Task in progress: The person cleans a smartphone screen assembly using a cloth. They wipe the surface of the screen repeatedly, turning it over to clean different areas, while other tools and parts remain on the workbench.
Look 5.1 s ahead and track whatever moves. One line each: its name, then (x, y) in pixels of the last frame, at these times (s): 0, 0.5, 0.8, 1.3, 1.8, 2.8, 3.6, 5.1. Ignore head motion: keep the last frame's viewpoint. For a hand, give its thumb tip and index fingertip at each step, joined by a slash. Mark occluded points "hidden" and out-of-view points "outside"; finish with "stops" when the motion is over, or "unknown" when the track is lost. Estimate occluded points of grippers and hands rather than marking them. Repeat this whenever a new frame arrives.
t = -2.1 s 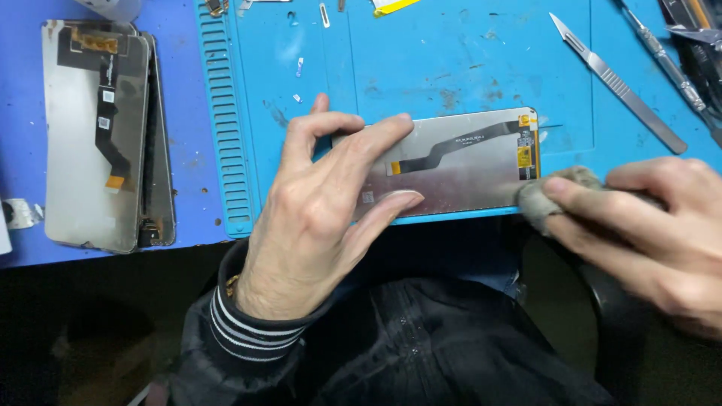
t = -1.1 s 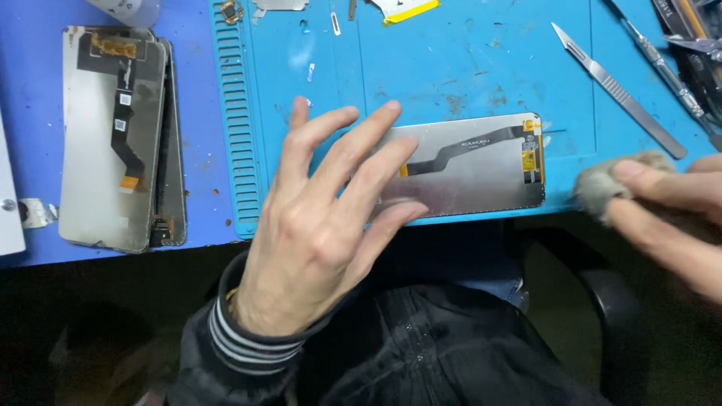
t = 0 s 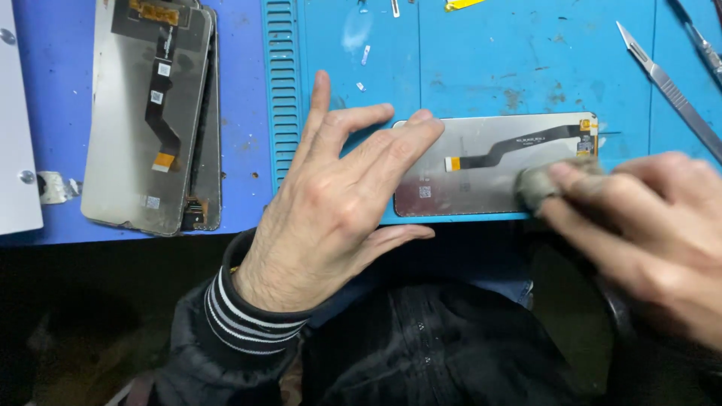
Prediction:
phone screen assembly with flex cable: (496, 166) (492, 172) (489, 169) (485, 177) (488, 153) (488, 172) stops
wadded gray cleaning cloth: (546, 184) (459, 202) (431, 209) (492, 205) (411, 204) (444, 220) (450, 210) (520, 179)
left hand: (438, 237)/(435, 119) (443, 242)/(431, 123) (438, 238)/(429, 120) (439, 249)/(420, 93) (429, 229)/(420, 97) (439, 232)/(421, 93) (435, 237)/(418, 91) (447, 245)/(408, 97)
right hand: (573, 245)/(530, 195) (501, 247)/(462, 214) (485, 257)/(437, 219) (509, 257)/(463, 208) (456, 247)/(416, 213) (478, 252)/(433, 219) (492, 268)/(444, 219) (535, 224)/(498, 187)

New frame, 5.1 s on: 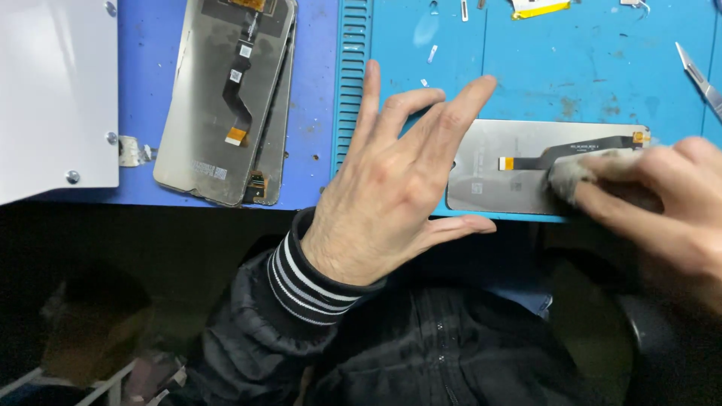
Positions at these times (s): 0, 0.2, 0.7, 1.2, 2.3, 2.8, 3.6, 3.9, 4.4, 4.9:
phone screen assembly with flex cable: (546, 167) (546, 159) (551, 146) (545, 134) (510, 186) (508, 186) (512, 185) (513, 181) (514, 185) (528, 179)
wadded gray cleaning cloth: (578, 176) (533, 190) (500, 182) (481, 175) (484, 128) (486, 129) (487, 126) (498, 129) (503, 130) (523, 135)
left hand: (493, 238)/(482, 82) (492, 236)/(483, 81) (488, 235)/(484, 81) (495, 236)/(483, 76) (496, 241)/(472, 56) (498, 240)/(470, 55) (500, 239)/(473, 53) (496, 240)/(468, 53) (497, 243)/(465, 48) (508, 244)/(466, 47)
right hand: (591, 221)/(552, 183) (578, 221)/(532, 188) (543, 220)/(504, 183) (520, 210)/(479, 172) (528, 154)/(489, 135) (533, 163)/(492, 132) (519, 154)/(490, 124) (520, 181)/(490, 131) (525, 152)/(499, 129) (563, 146)/(520, 136)

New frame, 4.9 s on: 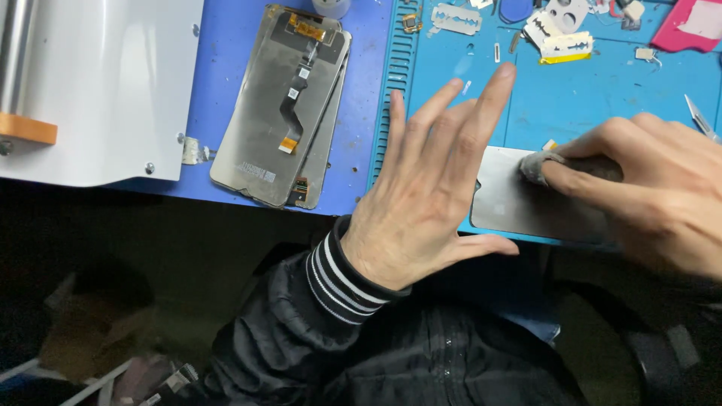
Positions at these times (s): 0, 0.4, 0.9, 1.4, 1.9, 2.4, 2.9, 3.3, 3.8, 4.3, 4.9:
phone screen assembly with flex cable: (547, 205) (569, 197) (512, 198) (530, 199) (515, 182) (527, 181) (527, 183) (530, 188) (522, 191) (522, 192) (527, 186)
wadded gray cleaning cloth: (539, 167) (640, 172) (527, 179) (514, 158) (509, 146) (518, 138) (515, 140) (500, 138) (493, 138) (495, 135) (513, 142)
left hand: (523, 267)/(500, 88) (525, 236)/(490, 78) (516, 223)/(491, 95) (510, 230)/(478, 75) (512, 215)/(485, 49) (519, 209)/(476, 49) (522, 210)/(486, 47) (531, 209)/(489, 49) (530, 211)/(488, 44) (532, 210)/(490, 46) (518, 210)/(492, 44)
right hand: (576, 179)/(537, 168) (641, 190)/(630, 158) (572, 191)/(527, 176) (527, 185)/(511, 154) (533, 178)/(510, 142) (532, 160)/(523, 132) (527, 163)/(517, 129) (517, 154)/(512, 127) (511, 154)/(507, 129) (511, 151)/(506, 126) (520, 168)/(513, 135)

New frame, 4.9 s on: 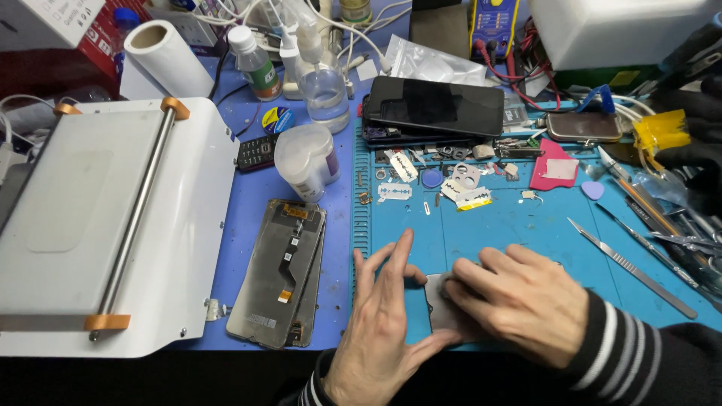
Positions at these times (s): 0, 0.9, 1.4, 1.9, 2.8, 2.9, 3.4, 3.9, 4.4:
phone screen assembly with flex cable: (457, 318) (456, 329) (453, 328) (451, 331) (438, 334) (446, 332) (458, 333) (474, 322) (472, 322)
wadded gray cleaning cloth: (450, 286) (446, 294) (446, 293) (446, 297) (435, 310) (442, 305) (456, 302) (482, 291) (485, 298)
left hand: (463, 337)/(406, 237) (470, 360)/(398, 251) (472, 364)/(399, 253) (472, 366)/(398, 254) (471, 371)/(403, 253) (473, 369)/(403, 253) (474, 370)/(405, 254) (475, 367)/(409, 254) (470, 364)/(405, 255)
right hand: (460, 305)/(449, 282) (467, 320)/(446, 293) (464, 321)/(447, 293) (465, 321)/(447, 297) (460, 335)/(438, 310) (469, 338)/(443, 310) (477, 329)/(456, 307) (509, 318)/(479, 294) (516, 322)/(488, 300)

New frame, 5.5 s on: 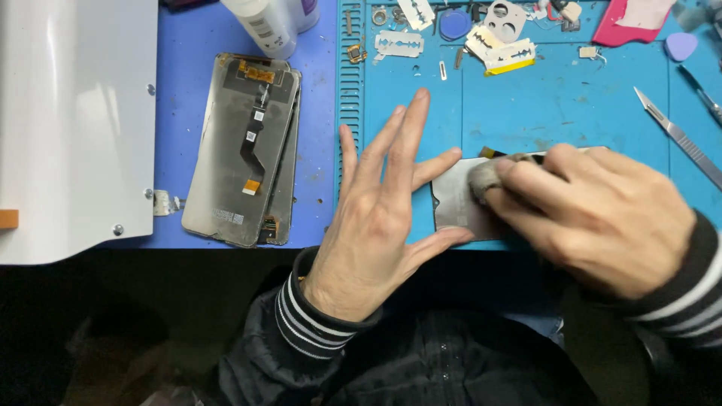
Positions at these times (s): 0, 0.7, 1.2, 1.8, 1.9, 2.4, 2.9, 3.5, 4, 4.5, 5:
phone screen assembly with flex cable: (485, 214) (529, 200) (520, 196) (513, 199) stops
wadded gray cleaning cloth: (487, 179) (641, 222) (563, 174) (551, 179) (534, 179) (539, 179) (542, 178) (531, 176) (528, 177) (519, 171) (631, 126)
left hand: (474, 241)/(434, 117) (514, 263)/(471, 157) (515, 301)/(522, 211) (499, 293)/(519, 212) stops
right hand: (528, 202)/(502, 181) (645, 228)/(627, 213) (635, 184)/(556, 173) (601, 188)/(544, 177) (585, 193)/(539, 173) (592, 203)/(540, 176) (590, 198)/(539, 173) (591, 196)/(539, 173) (571, 196)/(532, 171) (566, 196)/(527, 164) (652, 142)/(632, 129)

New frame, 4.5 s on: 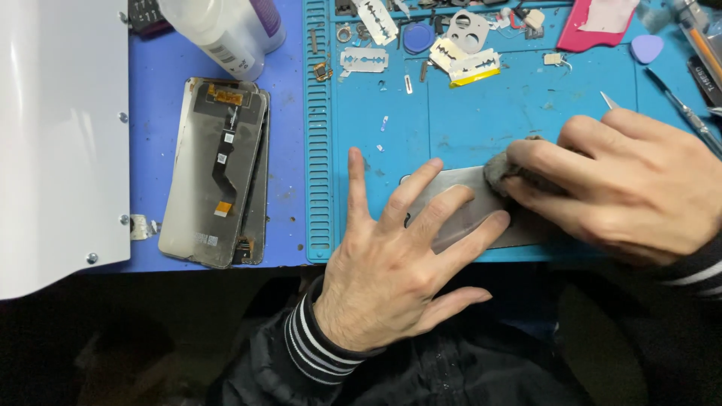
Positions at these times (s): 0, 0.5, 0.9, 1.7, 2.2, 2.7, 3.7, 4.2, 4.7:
phone screen assembly with flex cable: (494, 204) (497, 203) (501, 205) (505, 203) (508, 205) stops
wadded gray cleaning cloth: (503, 173) (624, 116) (565, 159) (585, 159) (594, 165) (611, 173) (565, 169) (646, 149) (600, 171)
right hand: (551, 196)/(511, 164) (647, 132)/(626, 118) (626, 175)/(565, 162) (650, 181)/(592, 164) (641, 198)/(598, 175) (668, 209)/(619, 177) (632, 197)/(580, 174) (649, 157)/(631, 168) (664, 189)/(591, 169)

